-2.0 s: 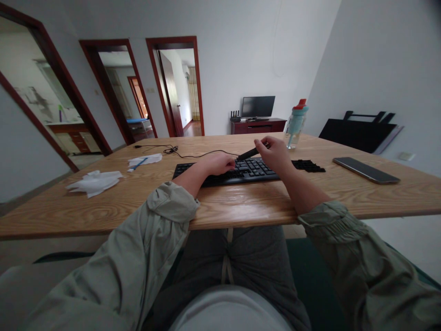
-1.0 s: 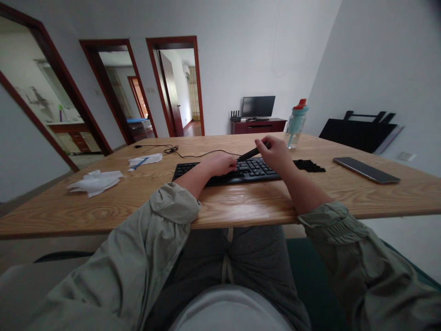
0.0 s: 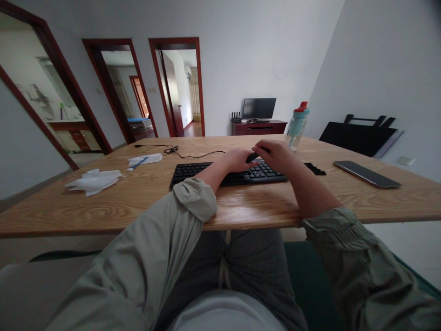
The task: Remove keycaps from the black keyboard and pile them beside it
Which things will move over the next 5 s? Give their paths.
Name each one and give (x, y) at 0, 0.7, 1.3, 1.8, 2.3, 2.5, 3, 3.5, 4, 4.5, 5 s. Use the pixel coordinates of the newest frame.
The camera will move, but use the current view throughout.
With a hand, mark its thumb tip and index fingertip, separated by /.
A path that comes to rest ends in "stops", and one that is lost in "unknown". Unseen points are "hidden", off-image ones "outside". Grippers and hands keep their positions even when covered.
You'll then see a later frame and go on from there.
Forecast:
black pen-shaped prying tool: (254, 155) (248, 148) (258, 149) (257, 152) (262, 150) (262, 151) (263, 152) (262, 152) (264, 153) (262, 154) (259, 156)
left hand: (259, 163)/(256, 158) (254, 155)/(248, 155) (244, 152)/(246, 153) (234, 162)/(239, 157) (236, 158)/(238, 153) (237, 158)/(239, 155) (239, 165)/(240, 148) (237, 162)/(236, 161) (231, 165)/(232, 161) (229, 169)/(232, 163) (229, 169)/(232, 164)
right hand: (254, 150)/(255, 153) (240, 168)/(242, 170) (242, 154)/(243, 158) (242, 155)/(240, 154) (249, 147)/(245, 152) (251, 146)/(245, 151) (251, 154)/(247, 152) (249, 152)/(251, 153) (250, 156)/(251, 158) (248, 158)/(249, 158) (247, 160)/(248, 160)

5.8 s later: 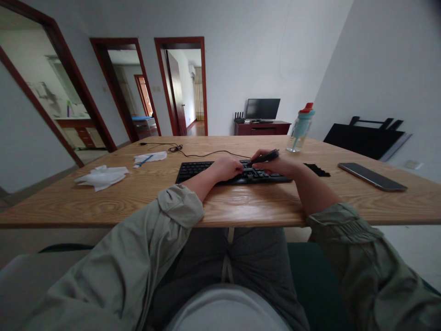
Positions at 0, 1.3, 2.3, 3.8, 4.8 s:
black pen-shaped prying tool: (264, 157) (257, 153) (249, 154) (230, 145) (173, 135)
left hand: (241, 172)/(241, 174) (250, 165)/(246, 162) (244, 160)/(240, 160) (227, 151)/(229, 149) (177, 145)/(176, 143)
right hand: (253, 168)/(252, 162) (245, 170)/(240, 167) (243, 167)/(239, 166) (242, 171)/(233, 160) (279, 160)/(280, 161)

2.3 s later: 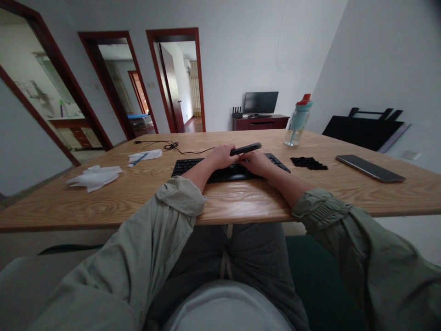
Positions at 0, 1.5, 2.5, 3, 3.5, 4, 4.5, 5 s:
black pen-shaped prying tool: (245, 149) (226, 141) (165, 133) (168, 135) (170, 134) (172, 136) (235, 143) (252, 141)
black keycap: hidden hidden (278, 155) (295, 167) (304, 166) hidden hidden hidden
left hand: (240, 156)/(235, 155) (222, 147)/(225, 144) (170, 142)/(169, 141) (172, 143)/(171, 142) (173, 142)/(172, 142) (175, 143)/(174, 142) (226, 157)/(232, 143) (228, 159)/(232, 155)
right hand: (239, 162)/(235, 162) (238, 166)/(229, 156) (276, 154)/(276, 155) (298, 170)/(295, 169) (307, 165)/(305, 165) (303, 165)/(307, 167) (229, 146)/(228, 145) (245, 132)/(250, 144)

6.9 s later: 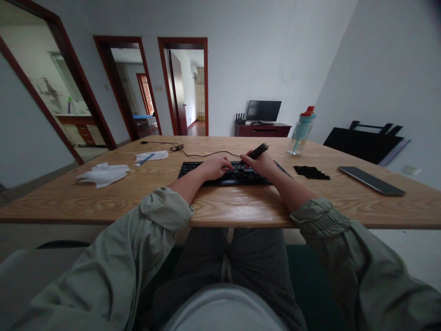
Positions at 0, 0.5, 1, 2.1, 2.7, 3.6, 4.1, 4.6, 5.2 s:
black pen-shaped prying tool: (256, 154) (259, 157) (262, 161) (254, 157) (256, 159) (258, 157) stops
left hand: (227, 170)/(233, 172) (233, 172)/(234, 173) (236, 174)/(235, 173) (233, 169)/(235, 173) (234, 172)/(235, 174) (230, 167)/(232, 167) (232, 169)/(234, 171) (233, 171)/(233, 174) (241, 167)/(243, 161)
right hand: (241, 156)/(244, 163) (244, 158)/(249, 166) (246, 164)/(248, 166) (242, 159)/(246, 162) (241, 161)/(245, 166) (242, 158)/(245, 163) (239, 154)/(241, 158) (240, 160)/(244, 165) (243, 165)/(243, 163)

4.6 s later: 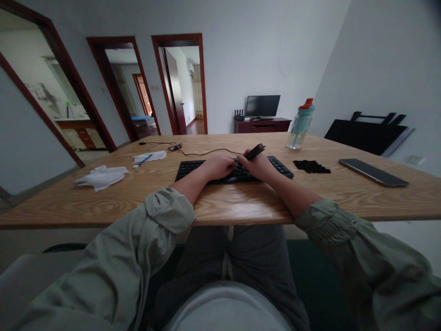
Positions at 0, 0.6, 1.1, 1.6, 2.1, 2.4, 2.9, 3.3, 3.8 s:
black pen-shaped prying tool: (252, 154) (254, 151) (246, 149) (240, 152) (232, 143) (213, 136) (199, 138) (197, 137) (201, 139)
black keycap: hidden hidden hidden hidden hidden hidden (236, 165) (244, 157) (300, 165)
left hand: (231, 169)/(232, 172) (239, 164)/(241, 158) (240, 161)/(237, 160) (236, 160)/(233, 159) (226, 153)/(227, 156) (210, 147)/(212, 148) (196, 148)/(198, 148) stops
right hand: (238, 157)/(242, 162) (241, 162)/(241, 160) (242, 164)/(240, 163) (241, 170)/(235, 166) (238, 170)/(231, 161) (238, 171)/(232, 168) (238, 168)/(234, 166) (247, 155)/(245, 156) (302, 165)/(301, 167)

